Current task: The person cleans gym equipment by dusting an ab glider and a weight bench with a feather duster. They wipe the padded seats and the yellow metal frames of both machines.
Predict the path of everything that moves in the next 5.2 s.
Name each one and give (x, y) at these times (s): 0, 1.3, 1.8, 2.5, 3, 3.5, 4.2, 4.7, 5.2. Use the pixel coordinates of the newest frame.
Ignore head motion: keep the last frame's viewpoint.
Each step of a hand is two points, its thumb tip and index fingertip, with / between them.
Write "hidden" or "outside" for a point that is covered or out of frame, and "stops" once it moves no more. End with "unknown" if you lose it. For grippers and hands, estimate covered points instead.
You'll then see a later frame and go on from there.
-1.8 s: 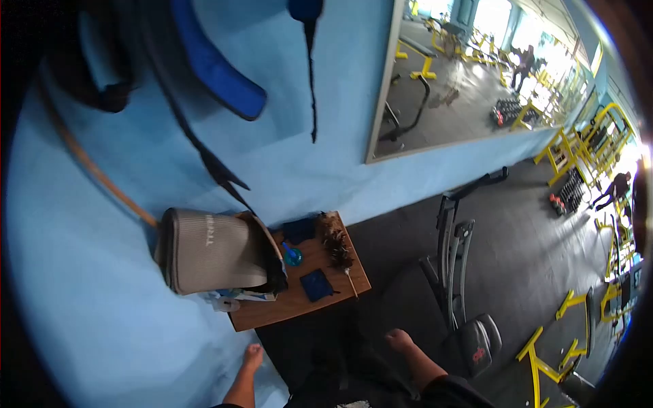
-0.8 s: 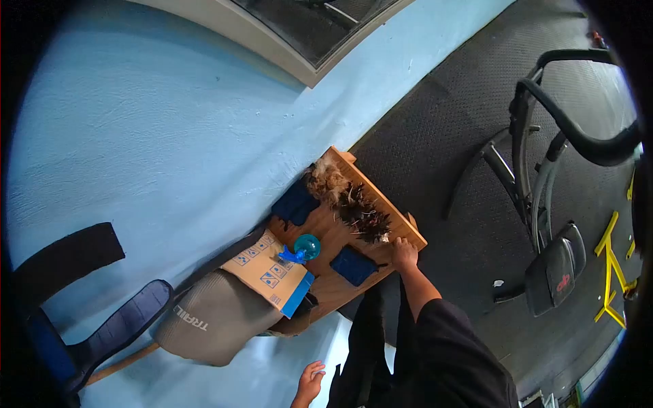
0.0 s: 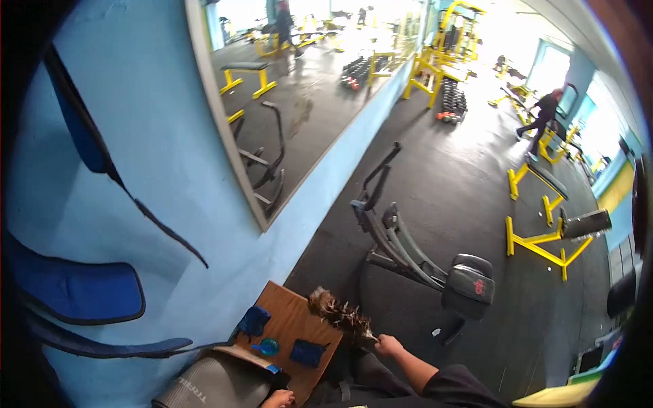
brown feather duster: (343, 316) (393, 222) (386, 215) (399, 199) (404, 212) (406, 177) (431, 167) (409, 162) (408, 181)
left hand: (293, 394)/(292, 395) (390, 195)/(377, 184) (391, 169)/(380, 163) (384, 172)/(379, 182) stops
right hand: (376, 345)/(379, 343) (434, 260)/(425, 258) (427, 241)/(418, 241) (434, 220)/(428, 220) (441, 224)/(433, 224) (445, 205)/(439, 198) (455, 203)/(450, 198) (450, 195)/(446, 189) (437, 207)/(431, 205)

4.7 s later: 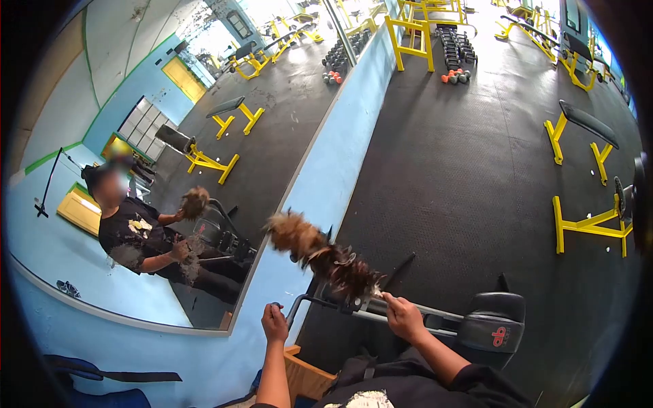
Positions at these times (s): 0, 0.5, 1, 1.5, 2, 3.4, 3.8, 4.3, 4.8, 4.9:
brown feather duster: (330, 260) (353, 267) (341, 297) (313, 348) (309, 350) (324, 314) (342, 330) (368, 327) (393, 337) (393, 335)
left hand: (274, 305)/(282, 310) (273, 305)/(281, 311) (272, 304)/(281, 309) (248, 311)/(255, 302) (275, 323)/(264, 305) (280, 311)/(273, 300) (279, 311)/(272, 299) (277, 312)/(262, 298) (352, 339)/(361, 328) (360, 328)/(370, 315)
right hand: (389, 310)/(385, 298) (385, 310)/(381, 302) (378, 332)/(375, 326) (359, 380)/(355, 371) (351, 378)/(348, 371) (326, 357)/(325, 359) (328, 358)/(327, 359) (351, 358)/(350, 359) (375, 366)/(373, 369) (375, 364)/(374, 366)

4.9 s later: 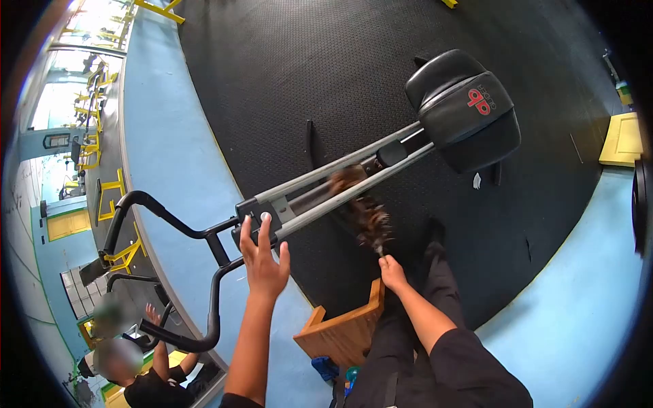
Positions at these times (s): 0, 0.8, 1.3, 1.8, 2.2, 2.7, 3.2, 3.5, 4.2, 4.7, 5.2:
brown feather duster: (363, 209) (424, 187) (424, 155) (473, 196) (391, 209) (293, 237) (278, 247) (307, 228) (367, 177) (413, 148) (454, 197)
left hand: (283, 245)/(267, 218) (304, 234)/(289, 223) (306, 236)/(290, 225) (303, 235)/(287, 224) (293, 227)/(278, 210) (228, 241)/(252, 223) (235, 243)/(256, 226) (277, 243)/(245, 225) (279, 249)/(250, 219) (277, 248)/(249, 217) (275, 252)/(247, 219)
right hand: (381, 258)/(383, 262) (433, 235)/(433, 239) (440, 193)/(441, 195) (466, 239)/(464, 245) (433, 281)/(434, 283) (340, 299)/(343, 297) (337, 301)/(339, 297) (357, 286)/(360, 286) (403, 235)/(406, 236) (442, 201)/(444, 204) (486, 248)/(488, 250)

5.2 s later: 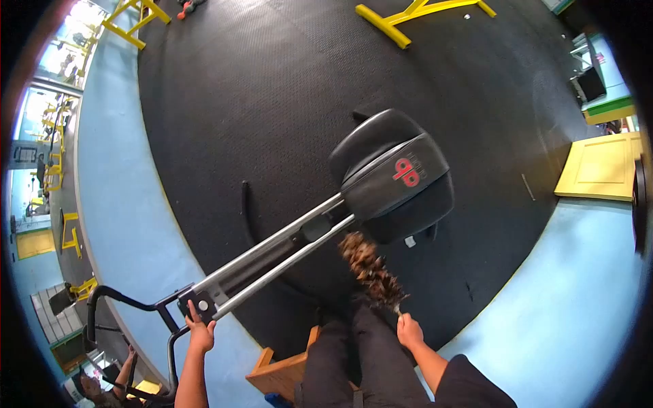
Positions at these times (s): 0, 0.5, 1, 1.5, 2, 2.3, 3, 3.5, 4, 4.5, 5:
brown feather duster: (372, 272) (375, 246) (453, 148) (399, 158) (408, 159) (447, 196) (485, 221) (481, 177) (458, 157) (470, 187) (444, 112)
left hand: (211, 325)/(186, 302) (248, 308)/(222, 288) (387, 270)/(374, 249) (410, 276)/(398, 265) (411, 269)/(401, 259) (404, 284)/(395, 276) (403, 265)/(395, 252) (445, 178)/(440, 152) (441, 182)/(436, 157) (440, 181)/(433, 157) (442, 143)/(407, 126)
right hand: (401, 319)/(405, 320) (422, 294)/(423, 292) (450, 197)/(444, 203) (437, 210)/(434, 214) (443, 216)/(441, 218) (451, 255)/(451, 255) (473, 272)/(471, 275) (486, 218)/(483, 222) (482, 195)/(481, 200) (508, 221)/(507, 227) (490, 130)/(488, 129)

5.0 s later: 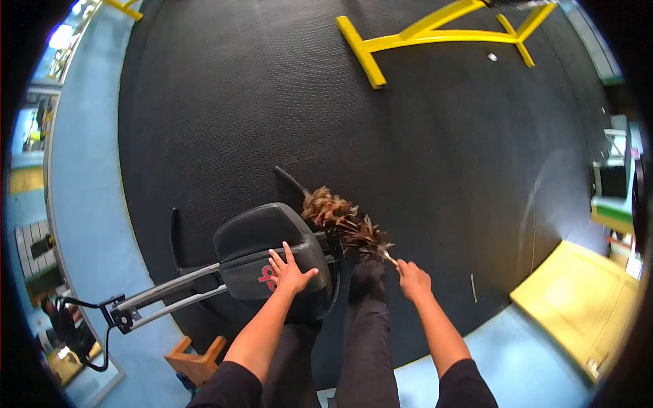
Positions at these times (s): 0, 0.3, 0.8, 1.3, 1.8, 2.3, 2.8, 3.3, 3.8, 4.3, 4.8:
brown feather duster: (349, 224) (320, 183) (302, 170) (341, 184) (362, 238) (348, 317) (351, 307) (322, 293) (336, 290) (370, 291) (232, 282)
right hand: (400, 269)/(401, 264) (370, 184)/(371, 184) (353, 162)/(351, 164) (395, 187)/(394, 187) (402, 264)/(402, 264) (378, 324)/(379, 325) (365, 341)/(365, 340) (325, 316)/(325, 312) (343, 327)/(344, 322) (365, 343)/(369, 338) (283, 349)/(283, 337)

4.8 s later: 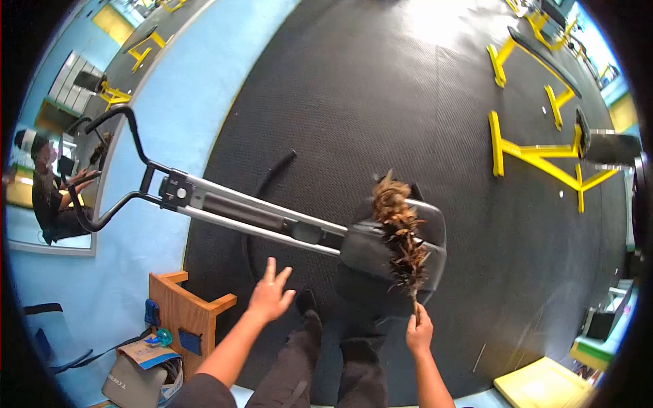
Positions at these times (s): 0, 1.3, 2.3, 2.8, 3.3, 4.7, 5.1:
brown feather duster: (401, 237) (272, 156) (258, 175) (296, 146) (302, 152) (243, 227) (228, 247)
left hand: (292, 294)/(288, 269) (188, 170)/(181, 170) (190, 168)/(184, 166) (189, 169)/(183, 170) (188, 169)/(183, 169) (156, 208)/(154, 205) (239, 334)/(240, 332)
right hand: (414, 316)/(421, 304) (292, 178)/(293, 180) (291, 191)/(292, 188) (319, 174)/(321, 171) (299, 189)/(302, 188) (289, 271)/(289, 266) (260, 260)/(255, 252)

